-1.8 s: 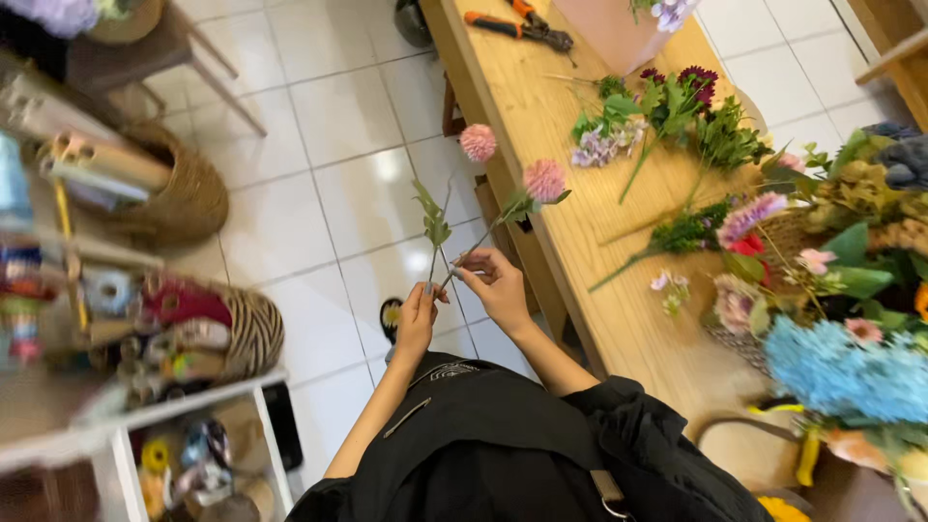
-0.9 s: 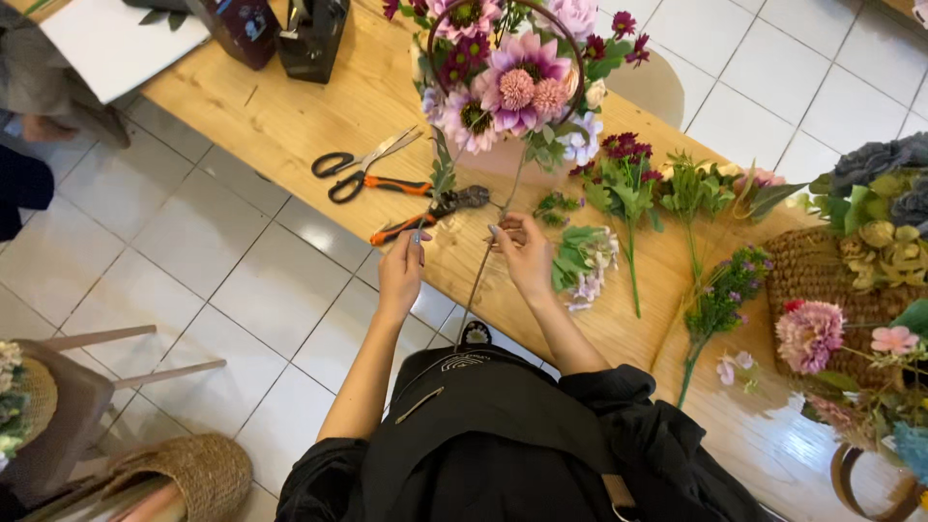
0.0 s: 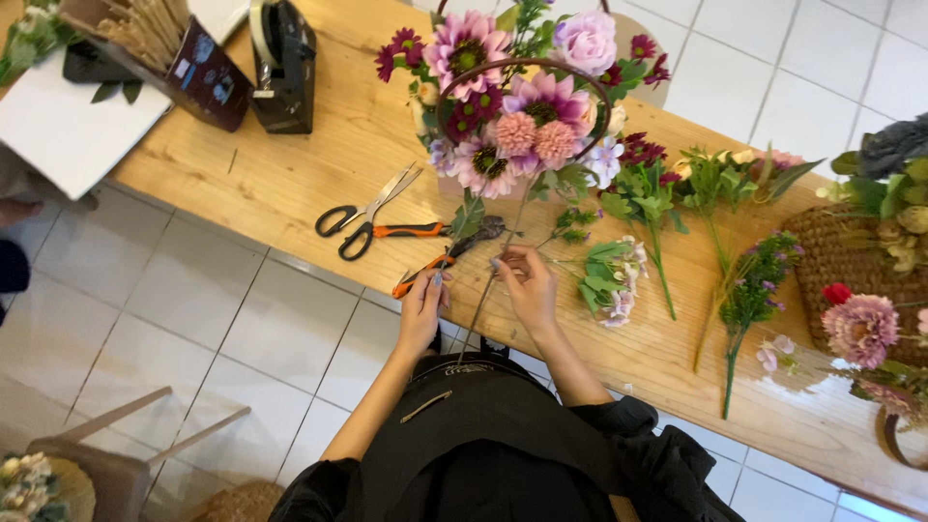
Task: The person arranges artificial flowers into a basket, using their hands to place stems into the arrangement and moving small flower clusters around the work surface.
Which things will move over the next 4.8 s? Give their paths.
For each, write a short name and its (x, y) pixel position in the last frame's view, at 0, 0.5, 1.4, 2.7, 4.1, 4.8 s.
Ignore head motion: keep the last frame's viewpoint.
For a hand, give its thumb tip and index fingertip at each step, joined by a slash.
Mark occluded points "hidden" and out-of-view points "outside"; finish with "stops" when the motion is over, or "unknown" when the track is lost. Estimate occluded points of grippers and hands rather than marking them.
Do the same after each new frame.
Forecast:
pink pompom flower stem: (467, 218) (473, 221) (474, 223) (328, 128) (319, 148) (319, 148)
pink pompom flower stem: (515, 225) (522, 224) (498, 228) (347, 125) (319, 163) (319, 163)
pale lilac blossom sprig with leaves: (609, 290) (609, 290) (609, 290) (609, 290) (627, 219) (638, 240)
small pale pink blossom sprig: (621, 260) (621, 260) (621, 260) (621, 260) (652, 213) (693, 250)
left hand: (437, 276)/(451, 279) (441, 274)/(458, 277) (439, 282)/(455, 289) (303, 185)/(312, 182) (596, 269)/(602, 263) (606, 290)/(612, 288)
right hand: (496, 263)/(504, 246) (488, 268)/(497, 254) (462, 280)/(466, 265) (549, 303)/(553, 285) (628, 298)/(626, 285) (624, 280)/(628, 279)

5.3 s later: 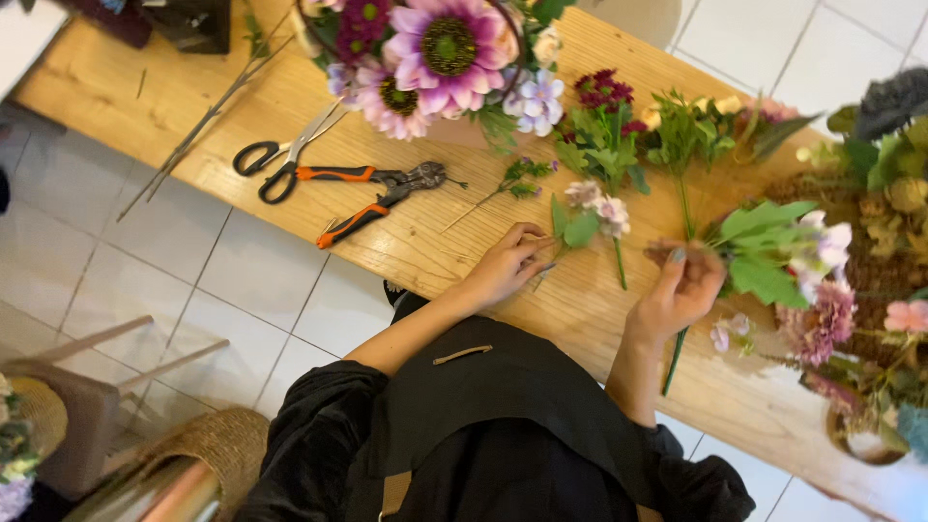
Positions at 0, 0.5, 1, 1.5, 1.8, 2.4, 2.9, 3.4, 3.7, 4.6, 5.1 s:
pale lilac blossom sprig with leaves: (776, 254) (622, 222) (631, 225) (588, 245) (562, 232) (557, 222) (567, 203) (537, 236) (531, 240) stops
left hand: (547, 263)/(554, 241) (545, 261)/(549, 259) (549, 265)/(550, 264) (537, 264)/(545, 262) (538, 263)/(539, 258) (538, 263)/(545, 261) (549, 253)/(559, 251) (553, 287)/(563, 263) (541, 311)/(553, 293) (538, 318)/(542, 301) (541, 314)/(547, 299)
right hand: (683, 251)/(696, 245) (569, 260)/(576, 250) (569, 258)/(575, 248) (553, 267)/(575, 247) (552, 259)/(560, 246) (567, 252)/(579, 240) (580, 252)/(588, 243) (637, 250)/(634, 237) (721, 286)/(727, 272) (910, 287)/(927, 264) outside

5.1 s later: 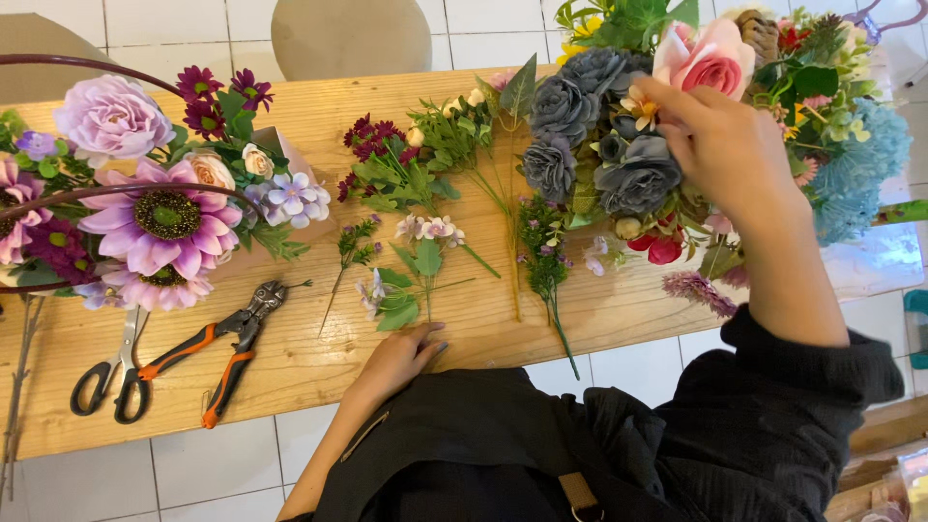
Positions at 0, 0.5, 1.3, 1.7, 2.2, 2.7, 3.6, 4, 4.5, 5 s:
peach daisy stem: (639, 107) (862, 5) (458, 235) (426, 247) (445, 241) (443, 208) (445, 211) (456, 227) (452, 219) (443, 208)
left hand: (441, 344)/(442, 325) (443, 337)/(448, 323) (426, 322)/(430, 310) (390, 309)/(388, 302) (388, 308)/(390, 300) (390, 307)/(395, 296) (410, 301)/(419, 295) (416, 303)/(424, 297) (407, 308)/(412, 302) (382, 308)/(376, 288)
right hand: (665, 119)/(645, 91) (896, 10)/outside (497, 224)/(491, 206) (405, 299)/(400, 275) (408, 285)/(409, 271) (414, 278)/(411, 257) (428, 276)/(426, 256) (434, 276)/(432, 258) (418, 289)/(417, 269) (384, 280)/(386, 267)

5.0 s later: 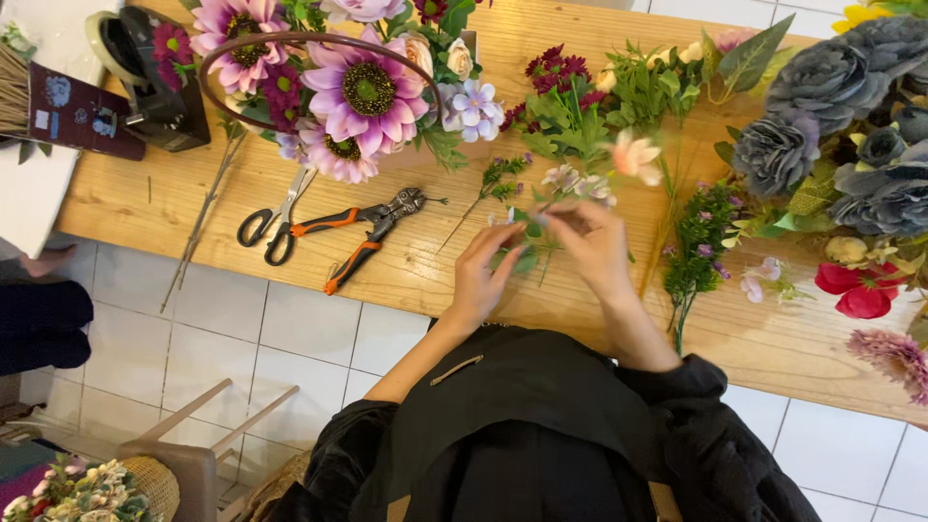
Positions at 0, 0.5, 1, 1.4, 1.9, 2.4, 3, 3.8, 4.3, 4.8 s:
peach daisy stem: (629, 161) outside (539, 31) (543, 36) (538, 54) (538, 46) (537, 41) (508, 59) (506, 55) (500, 76)
left hand: (521, 245)/(523, 222) (512, 252)/(513, 232) (512, 251)/(516, 236) (513, 251)/(517, 238) (517, 252)/(521, 241) stops
right hand: (533, 217)/(540, 206) (486, 46)/(487, 37) (483, 71)/(487, 63) (481, 73)/(490, 65) (483, 86)/(491, 74) (480, 79)/(480, 74) (483, 84)/(486, 77) (497, 90)/(492, 64) (499, 85)/(491, 75) (489, 82)/(490, 76)

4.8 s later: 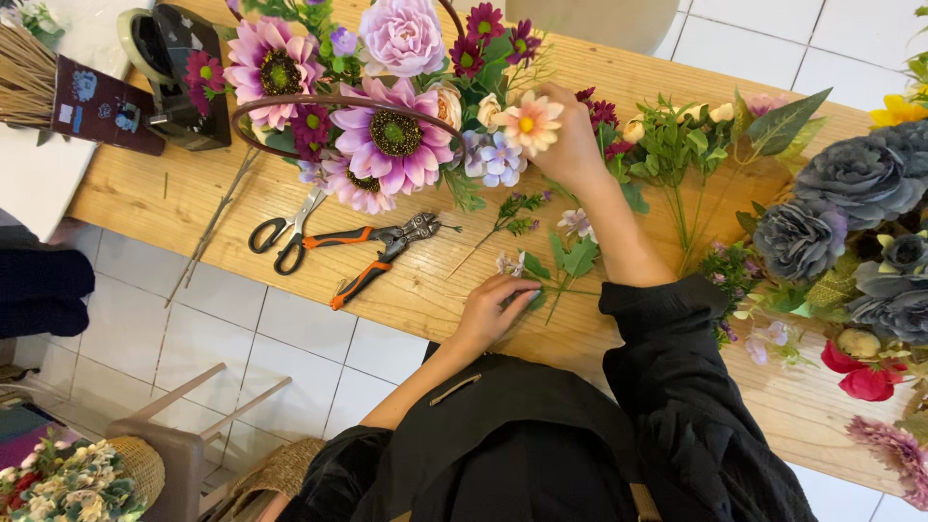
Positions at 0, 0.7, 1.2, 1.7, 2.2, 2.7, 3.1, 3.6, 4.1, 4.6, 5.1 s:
peach daisy stem: (529, 122) (526, 114) (526, 107) (521, 107) (523, 118) (529, 99) (526, 87) (527, 84) (532, 78) (540, 103) (672, 107)
left hand: (533, 295)/(538, 286) (487, 259)/(493, 248) (440, 191)/(421, 178) (440, 193)/(424, 185) (438, 195)/(424, 186) (440, 197)/(422, 183) (445, 203)/(439, 197) (447, 207)/(434, 185) (435, 202)/(422, 177) stops
right hand: (518, 126)/(519, 121) (512, 129)/(511, 130) (518, 123)/(526, 121) (511, 121)/(521, 112) (513, 128)/(510, 104) (512, 128)/(503, 113) (516, 125)/(504, 114) (511, 128)/(490, 109) (510, 121)/(504, 91) (542, 106)/(540, 110) (587, 116)/(587, 124)

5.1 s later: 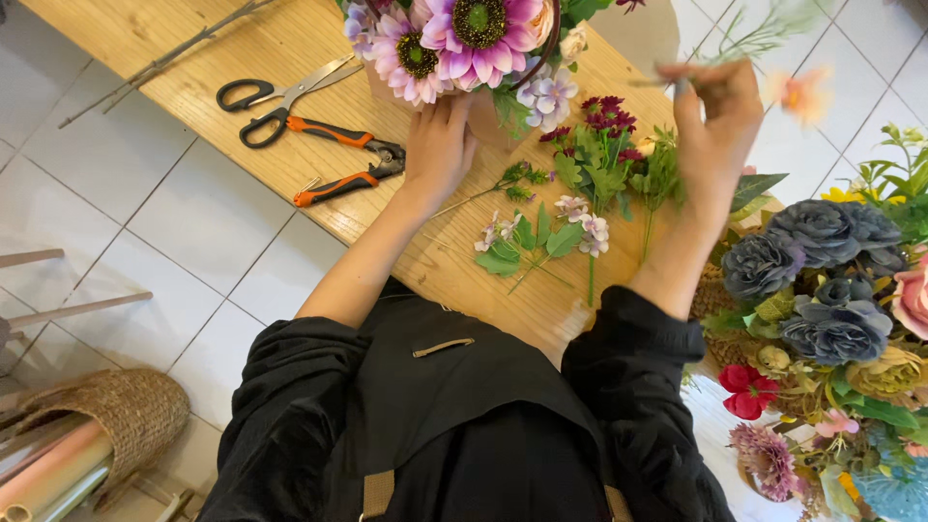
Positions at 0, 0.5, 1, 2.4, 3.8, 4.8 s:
peach daisy stem: (783, 87) (451, 200) stops
left hand: (466, 131)/(469, 92) (457, 114)/(448, 79) (467, 94)/(466, 77) (454, 128)/(445, 100) (464, 120)/(461, 101) (458, 114)/(462, 100)
right hand: (674, 87)/(679, 90) (535, 184)/(532, 180) (508, 81)/(518, 58) (562, 141)/(562, 126) (496, 118)/(500, 98) (529, 124)/(533, 100)

